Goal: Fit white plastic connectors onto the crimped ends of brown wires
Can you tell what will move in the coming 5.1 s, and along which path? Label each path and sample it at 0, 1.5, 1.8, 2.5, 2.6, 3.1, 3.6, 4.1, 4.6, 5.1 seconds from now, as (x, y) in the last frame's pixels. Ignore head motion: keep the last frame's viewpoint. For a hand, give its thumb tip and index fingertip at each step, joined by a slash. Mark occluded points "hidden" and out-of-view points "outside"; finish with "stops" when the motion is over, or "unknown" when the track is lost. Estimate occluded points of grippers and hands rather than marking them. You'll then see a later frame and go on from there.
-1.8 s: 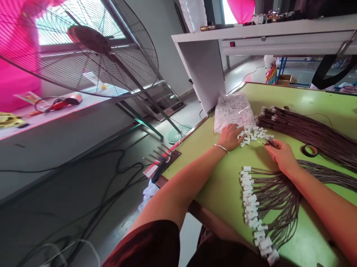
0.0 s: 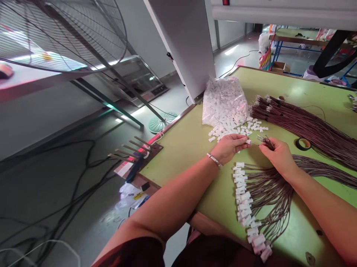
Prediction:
bunch of brown wires with crimped ends: (269, 144) (263, 150) (262, 151) (267, 146) (267, 146) (266, 148) (265, 145) stops
white plastic connector: (248, 142) (249, 149) (248, 149) (236, 151) (236, 151) hidden hidden hidden hidden hidden
white plastic connector: hidden hidden hidden (245, 139) (246, 143) (248, 145) (252, 148) stops
left hand: (248, 140)/(247, 140) (255, 153)/(250, 150) (255, 151)/(250, 150) (247, 143)/(243, 143) (247, 144)/(244, 143) (250, 148)/(249, 145) (252, 150)/(252, 149) stops
right hand: (260, 146)/(263, 150) (260, 153)/(260, 155) (260, 153)/(260, 155) (260, 149)/(265, 153) (260, 149)/(266, 153) (261, 151)/(264, 154) (255, 148)/(258, 152) (259, 149)/(258, 150) stops

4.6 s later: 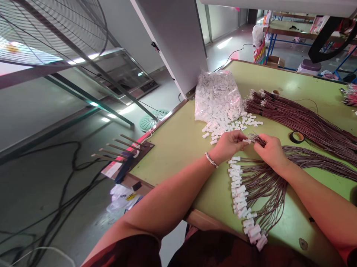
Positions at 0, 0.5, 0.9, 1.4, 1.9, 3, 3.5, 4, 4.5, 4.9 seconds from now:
bunch of brown wires with crimped ends: (259, 141) (260, 139) (259, 140) (259, 141) (261, 140) (271, 136) (263, 142) (262, 142) (261, 144) (263, 141)
white plastic connector: (246, 141) (247, 141) (248, 142) (247, 140) (251, 142) (234, 145) hidden hidden hidden hidden
white plastic connector: hidden hidden hidden hidden hidden (235, 129) (245, 139) (248, 140) stops
left hand: (248, 144)/(246, 142) (249, 143)/(247, 144) (248, 144)/(247, 146) (249, 140)/(248, 140) (251, 144)/(248, 143) (238, 132)/(237, 131) (247, 140)/(247, 139) (251, 146)/(251, 141) (248, 144)/(251, 143) (251, 141)/(250, 144)

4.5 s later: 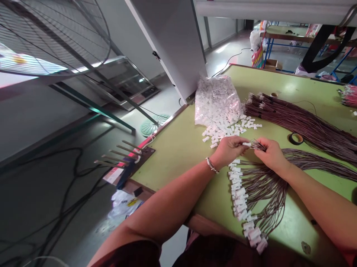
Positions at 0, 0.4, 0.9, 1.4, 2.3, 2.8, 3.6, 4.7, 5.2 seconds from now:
bunch of brown wires with crimped ends: (261, 147) (263, 144) (262, 143) (261, 144) (256, 148) (259, 146) (258, 148) (252, 141) (255, 139)
white plastic connector: (247, 145) (248, 143) (248, 143) (249, 143) (245, 148) (247, 146) (248, 148) (234, 169) (234, 169)
left hand: (247, 147)/(250, 146) (251, 144)/(249, 147) (248, 140)/(249, 138) (248, 144)/(248, 145) (248, 151)/(248, 150) (250, 145)/(248, 148) (251, 146)/(248, 150) (237, 159)/(239, 160) (238, 145)/(237, 145)
right hand: (256, 151)/(256, 151) (258, 148)/(257, 147) (258, 148)/(257, 147) (258, 149)/(257, 147) (254, 151)/(254, 150) (256, 151)/(256, 151) (256, 152)/(255, 152) (248, 147)/(248, 144) (252, 145)/(253, 146)

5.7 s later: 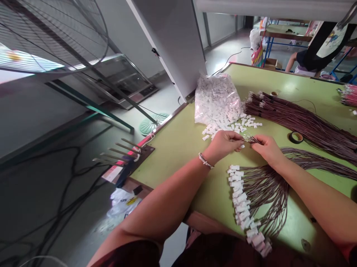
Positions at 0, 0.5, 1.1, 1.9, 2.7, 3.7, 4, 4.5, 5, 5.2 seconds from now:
bunch of brown wires with crimped ends: (254, 140) (255, 141) (263, 133) (259, 138) (253, 147) (256, 144) (255, 145) (252, 138) (258, 137) (259, 138)
white plastic connector: (242, 146) (243, 146) (240, 139) (245, 140) (243, 142) (244, 144) (244, 144) (239, 168) (237, 162) (237, 162)
left hand: (244, 143)/(244, 142) (245, 142)/(246, 140) (242, 137)/(243, 137) (246, 142)/(246, 141) (246, 141)/(244, 141) (248, 145)/(246, 144) (248, 147)/(247, 146) (240, 162)/(241, 165) (235, 137)/(241, 137) (239, 141)/(242, 141)
right hand: (250, 146)/(253, 148) (248, 145)/(252, 150) (255, 138)/(260, 144) (253, 142)/(258, 146) (254, 148)/(250, 145) (254, 148)/(256, 152) (253, 149)/(255, 153) (249, 142)/(248, 141) (254, 143)/(255, 145) (255, 143)/(257, 145)

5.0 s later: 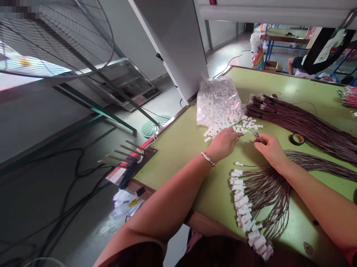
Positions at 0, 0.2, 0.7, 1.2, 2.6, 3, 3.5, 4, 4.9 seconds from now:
bunch of brown wires with crimped ends: (259, 139) (260, 139) (255, 145) (265, 138) (259, 144) (258, 144) (264, 136) (259, 141) (262, 141)
white plastic connector: hidden (240, 141) (242, 143) (245, 141) (248, 143) (248, 144) (251, 158) (239, 147) hidden
left hand: (237, 139)/(242, 139) (240, 142)/(243, 142) (250, 145)/(245, 145) (244, 139)/(244, 139) (250, 144)/(249, 144) (252, 144)/(249, 144) (253, 162)/(254, 163) (230, 144)/(225, 146) (245, 141)/(245, 143)

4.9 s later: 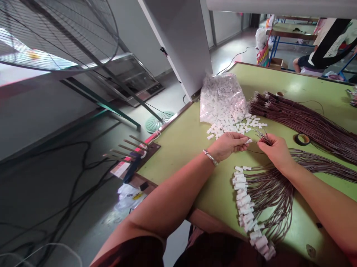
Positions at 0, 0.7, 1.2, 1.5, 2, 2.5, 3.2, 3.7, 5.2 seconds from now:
bunch of brown wires with crimped ends: (266, 140) (265, 142) (264, 145) (262, 145) (259, 137) (263, 140) stops
white plastic connector: hidden hidden hidden hidden hidden (232, 142) (248, 142) (251, 143) (255, 144)
left hand: (249, 139)/(248, 141) (252, 145)/(253, 145) (252, 146)/(252, 147) (253, 147)/(253, 148) (234, 153)/(237, 156) (229, 143)/(229, 146) (248, 139)/(251, 142) (250, 143)/(252, 145) (252, 144)/(252, 145)
right hand: (258, 143)/(261, 146) (256, 146)/(258, 149) (258, 148)/(261, 150) (258, 149)/(260, 152) (256, 141)/(255, 141) (257, 144)/(259, 147) (258, 144)/(261, 147) (257, 146)/(260, 149) (257, 145)/(258, 147)

